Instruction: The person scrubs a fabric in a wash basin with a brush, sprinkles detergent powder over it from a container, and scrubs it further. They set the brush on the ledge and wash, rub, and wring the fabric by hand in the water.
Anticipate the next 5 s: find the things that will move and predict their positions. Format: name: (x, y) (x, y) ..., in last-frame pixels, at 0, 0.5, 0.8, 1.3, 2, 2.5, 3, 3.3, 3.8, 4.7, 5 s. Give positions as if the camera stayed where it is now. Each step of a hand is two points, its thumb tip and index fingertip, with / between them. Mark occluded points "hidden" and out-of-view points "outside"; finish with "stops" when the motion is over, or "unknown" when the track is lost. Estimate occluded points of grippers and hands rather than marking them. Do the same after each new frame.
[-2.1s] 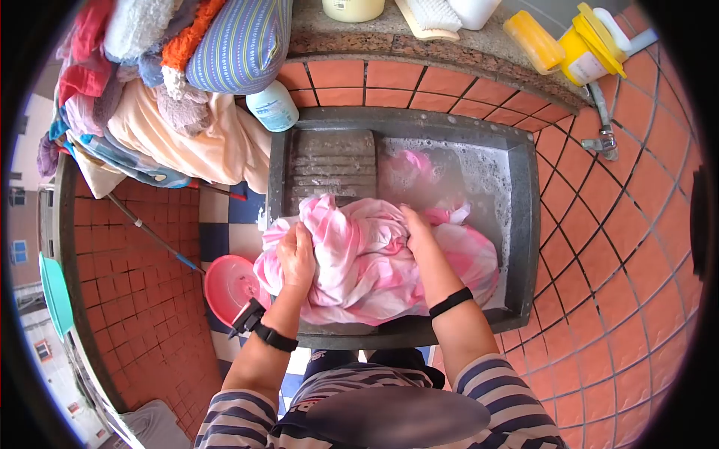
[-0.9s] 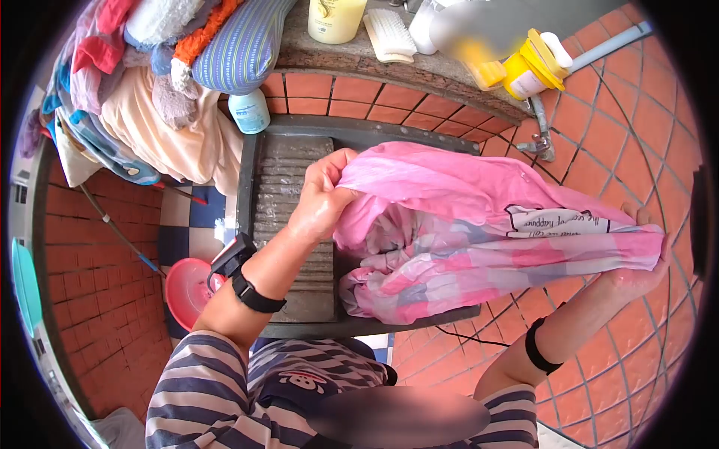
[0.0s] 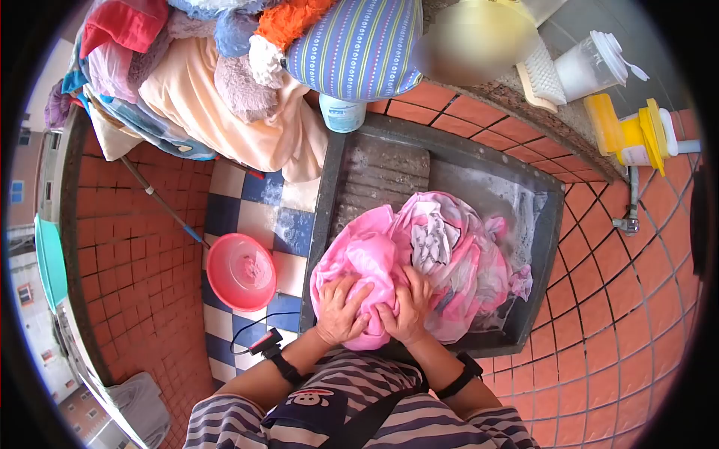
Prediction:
pink and white checked fabric: (410, 260) (410, 248) (420, 235) (438, 247) (483, 280) (471, 246) (470, 244) (520, 288) (579, 341) (446, 241) (439, 227)
left hand: (372, 297)/(368, 268) (377, 270)/(370, 237) (389, 182)/(376, 163) (378, 182)/(372, 184) (368, 226)/(359, 213) (426, 286)/(447, 266) (420, 258)/(424, 254) (463, 328)/(463, 332) (400, 283)/(405, 267) (375, 246)/(368, 230) (385, 216)/(376, 222)
right hand: (375, 288)/(391, 267) (382, 263)/(402, 246) (398, 181)/(408, 178) (402, 190)/(414, 192) (579, 284)/(582, 274) (468, 290)/(484, 273) (513, 299)/(515, 290) (493, 292)/(521, 269) (652, 336)/(658, 302) (394, 246)/(410, 224) (399, 207)/(402, 204)

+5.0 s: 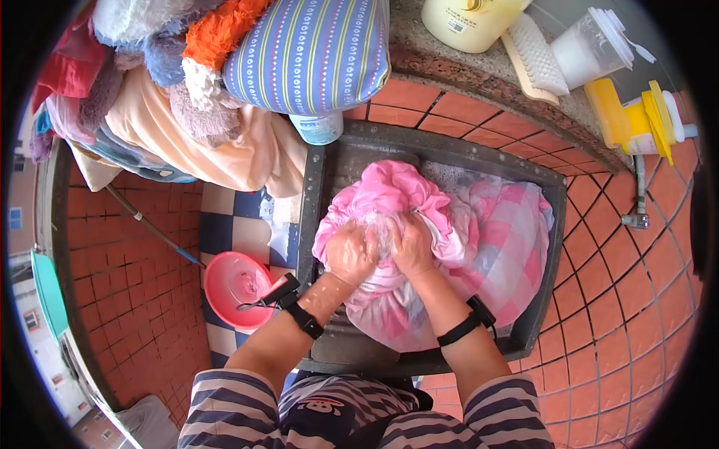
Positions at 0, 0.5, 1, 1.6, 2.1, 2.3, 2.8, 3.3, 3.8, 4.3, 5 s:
pink and white checked fabric: (433, 241) (456, 286) (496, 257) (476, 242) (487, 281) (508, 308) (540, 341) (547, 338) (584, 383) (559, 375) (564, 351)
left hand: (372, 234)/(364, 240) (384, 311)/(343, 262) (471, 303)/(469, 261) (468, 265)/(458, 245) (454, 317)/(449, 301) (455, 330)/(456, 324) (498, 354)/(495, 336) (527, 367)/(543, 346) (451, 262)/(452, 253) (494, 290)/(480, 254) (483, 313)/(495, 278)
right hand: (387, 223)/(391, 219) (447, 307)/(434, 299) (491, 284)/(518, 260) (481, 249)/(490, 228) (507, 301)/(514, 294) (542, 314)/(546, 317) (610, 320)/(606, 320) (539, 335)/(547, 325) unknown

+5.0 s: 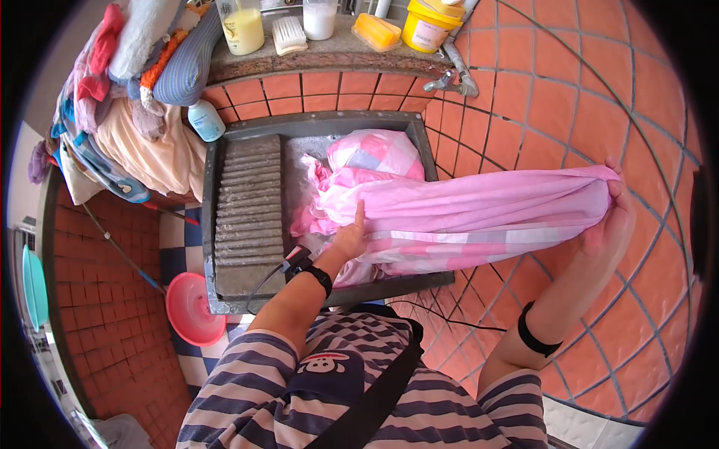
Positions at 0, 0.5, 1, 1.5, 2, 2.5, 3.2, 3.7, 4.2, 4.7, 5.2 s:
pink and white checked fabric: (427, 213) (355, 237) (395, 222) (420, 230) (387, 211) (370, 204) (410, 164) (391, 193) (355, 214) (336, 203) (378, 191)
left hand: (365, 237)/(356, 198) (403, 174)/(410, 159) (349, 229)/(348, 219) (313, 182)/(314, 186) (425, 101)/(418, 108) (346, 230)/(341, 222) (252, 7)/outside (350, 218)/(340, 177) (239, 254)/(244, 243) (224, 238)/(193, 200) (297, 240)/(288, 227)
right hand: (606, 177)/(603, 153) (407, 195)/(403, 161) (587, 193)/(580, 200) (681, 255)/(674, 225) (527, 154)/(512, 108) (454, 204)/(461, 213) (684, 187)/(674, 172) (298, 187)/(313, 181) (390, 241)/(409, 211) (347, 219)/(347, 212) (363, 246)/(378, 200)

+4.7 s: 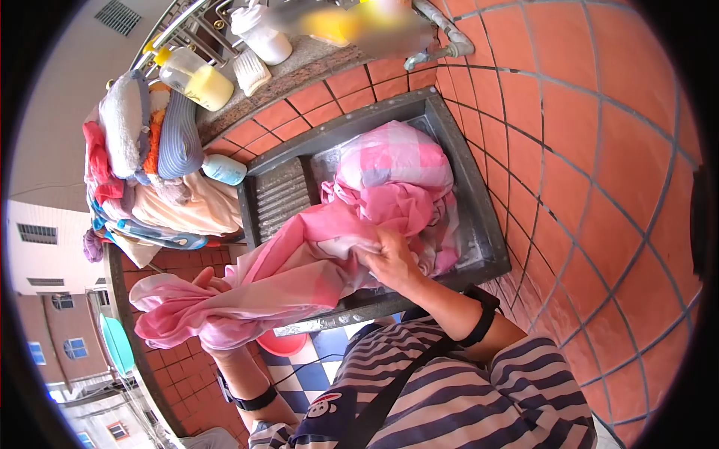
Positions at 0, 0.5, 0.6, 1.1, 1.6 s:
pink and white checked fabric: (337, 236) (387, 205) (376, 215) (270, 278) (230, 307)
left hand: (233, 301)/(209, 269) (315, 275)/(310, 260) (276, 279)/(279, 258) (101, 373)/(88, 347) (84, 402)/(76, 390)
right hand: (356, 246)/(356, 238) (366, 280)/(373, 227) (398, 264)/(412, 227) (388, 284)/(407, 239) (310, 279)/(308, 245)

